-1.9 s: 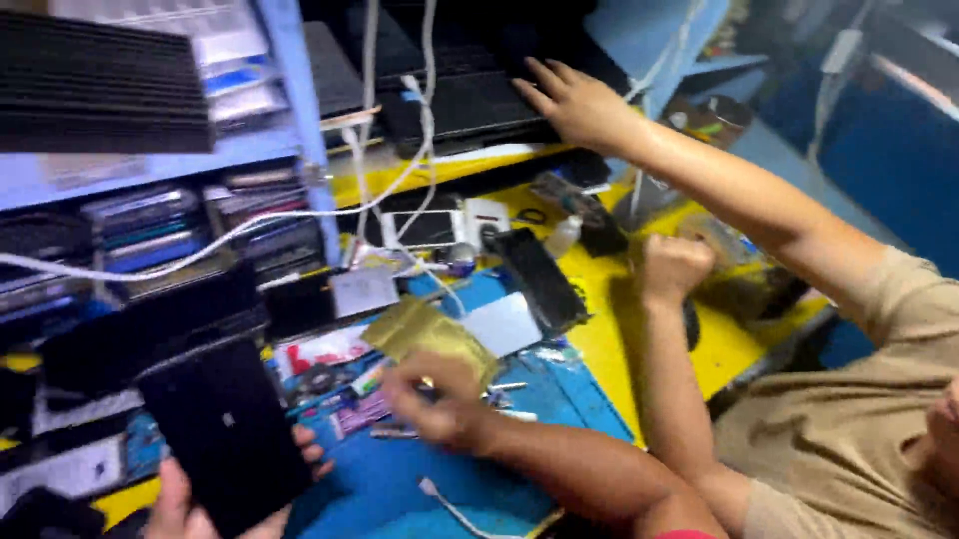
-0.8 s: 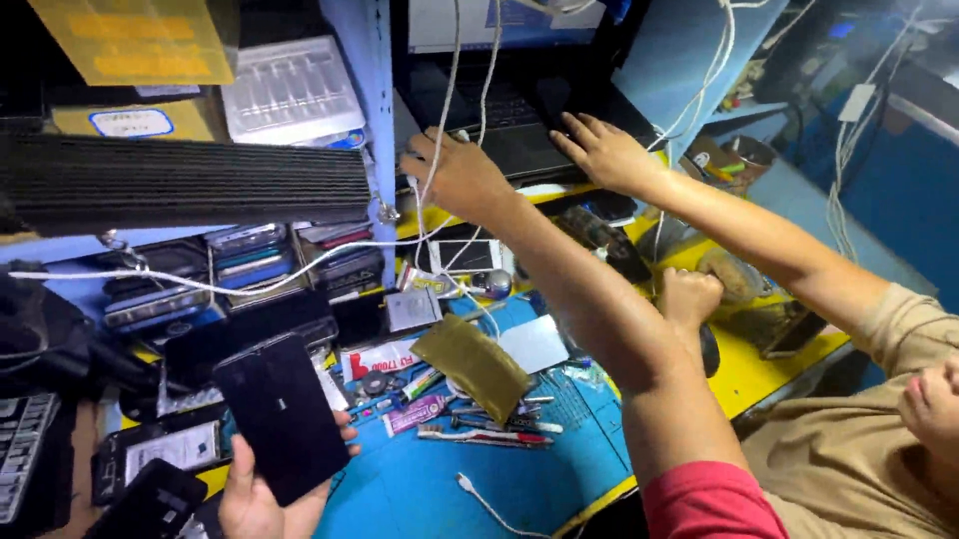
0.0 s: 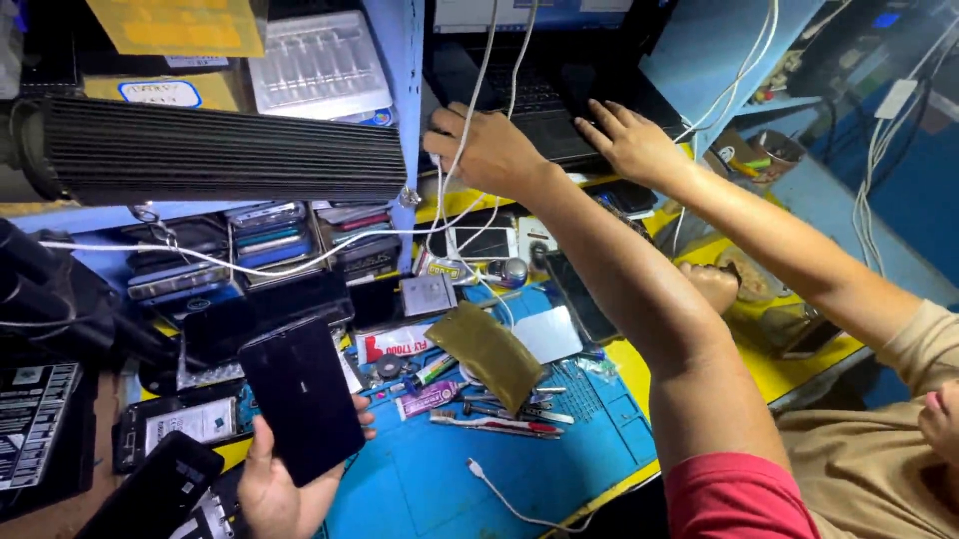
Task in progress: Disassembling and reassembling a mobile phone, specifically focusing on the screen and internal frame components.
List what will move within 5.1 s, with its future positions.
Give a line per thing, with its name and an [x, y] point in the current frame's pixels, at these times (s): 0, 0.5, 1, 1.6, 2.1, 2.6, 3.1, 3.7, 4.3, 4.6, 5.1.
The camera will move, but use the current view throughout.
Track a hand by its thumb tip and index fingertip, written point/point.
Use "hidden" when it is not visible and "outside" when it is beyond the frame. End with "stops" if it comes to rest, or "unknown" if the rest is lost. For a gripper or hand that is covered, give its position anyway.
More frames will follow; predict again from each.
black phone with exposed battery and circuit board: [303, 400] [305, 393] [305, 394] [397, 469] outside stops
left hand: [256, 414]/[340, 386] [263, 406]/[342, 380] [260, 404]/[339, 378] [388, 510]/[380, 442] outside/[411, 518] [410, 461]/[402, 406] [447, 304]/[443, 288] [431, 232]/[433, 219] [440, 185]/[455, 137] [442, 190]/[457, 148] [452, 181]/[477, 122]
right hand: [436, 146]/[435, 144] [445, 121]/[435, 87] [452, 134]/[448, 117] [451, 173]/[458, 178] [453, 153]/[450, 170] [454, 163]/[451, 167] [454, 143]/[447, 174] [456, 165]/[458, 192] [478, 205]/[476, 177] [477, 208]/[473, 176] [479, 199]/[467, 153]

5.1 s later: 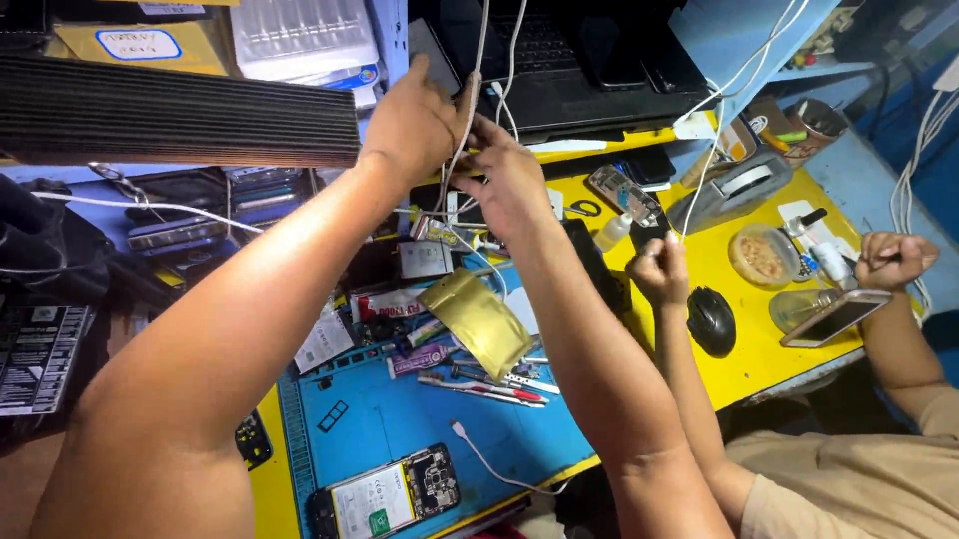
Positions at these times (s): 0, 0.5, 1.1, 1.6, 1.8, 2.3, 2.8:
gold phone with pink sticker: hidden hidden hidden [494, 170] [530, 177] [620, 219] [665, 238]
dark gray phone: [435, 60] [437, 63] [442, 69] [441, 74] [443, 74] [433, 85] [432, 82]
left hand: [446, 143]/[474, 79] [441, 107]/[462, 64] [428, 92]/[452, 63] [423, 91]/[453, 66] [433, 107]/[453, 76] [444, 153]/[448, 137] [421, 143]/[460, 107]
right hand: [470, 163]/[461, 113] [462, 168]/[458, 159] [456, 163]/[457, 180] [534, 193]/[531, 181] [581, 202]/[590, 188] [648, 282]/[662, 262] [676, 310]/[700, 287]

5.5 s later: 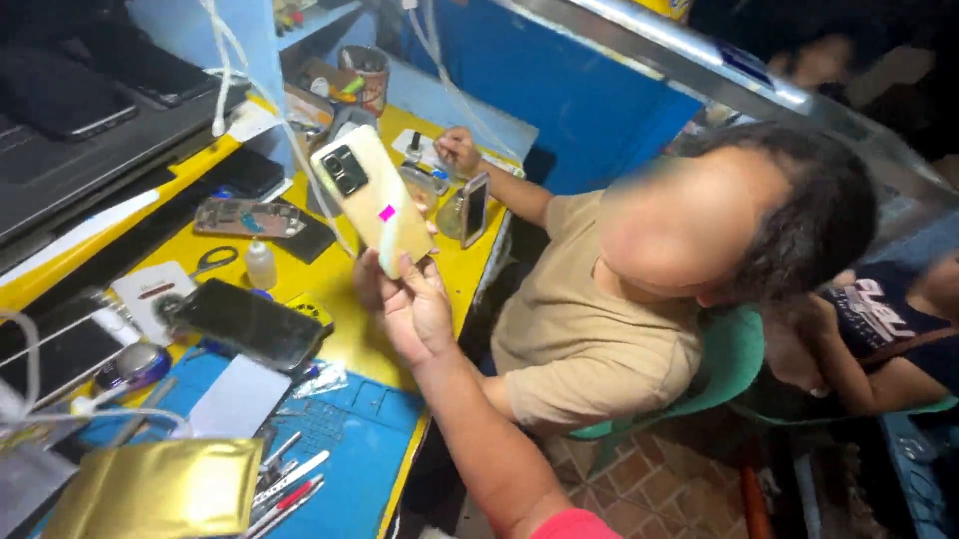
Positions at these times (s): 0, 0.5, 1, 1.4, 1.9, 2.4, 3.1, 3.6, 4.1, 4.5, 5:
right hand: [408, 252]/[413, 242] [377, 393]/[378, 383] [326, 487]/[322, 481] outside outside outside outside outside stops

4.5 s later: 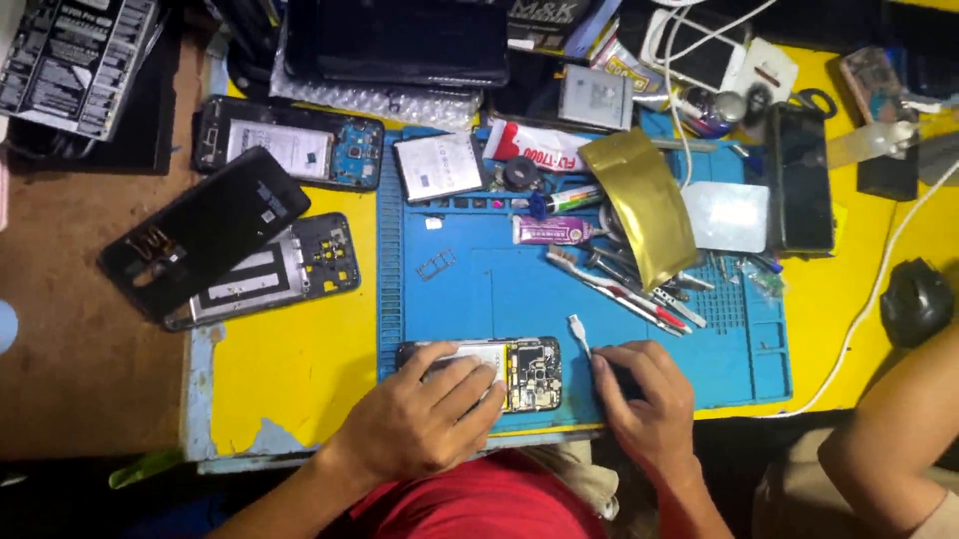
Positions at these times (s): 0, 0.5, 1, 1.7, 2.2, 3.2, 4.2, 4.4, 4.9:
left hand: [494, 413]/[499, 390] [505, 421]/[503, 401] [503, 419]/[502, 397] [453, 414]/[461, 375] [457, 415]/[468, 376] [465, 411]/[471, 376] [473, 401]/[480, 371] [490, 379]/[493, 358] [483, 421]/[507, 348]

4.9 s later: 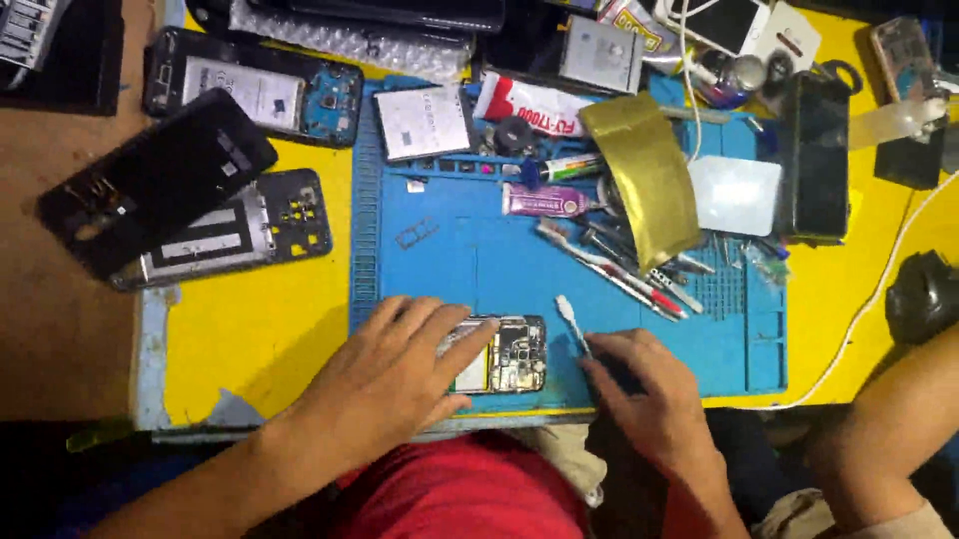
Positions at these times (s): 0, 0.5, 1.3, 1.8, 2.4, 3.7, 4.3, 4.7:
black phone with exposed battery and circuit board: [468, 355] [493, 285] [481, 192] [483, 211] [484, 206] [496, 186] stops
white charging cable: [584, 344] [608, 356] hidden hidden hidden [642, 381] stops
left hand: [461, 401]/[489, 325] [483, 346]/[508, 242] [438, 150]/[524, 157] [426, 159]/[510, 157] [421, 160]/[494, 146] [466, 205]/[488, 135] [463, 206]/[486, 146] [461, 208]/[486, 154]
right hand: [589, 362]/[593, 336] [625, 332]/[612, 335] [528, 219]/[509, 177] [551, 187]/[504, 165] [544, 195]/[462, 194] [497, 252]/[494, 150] [502, 248]/[490, 163] [497, 250]/[489, 166]

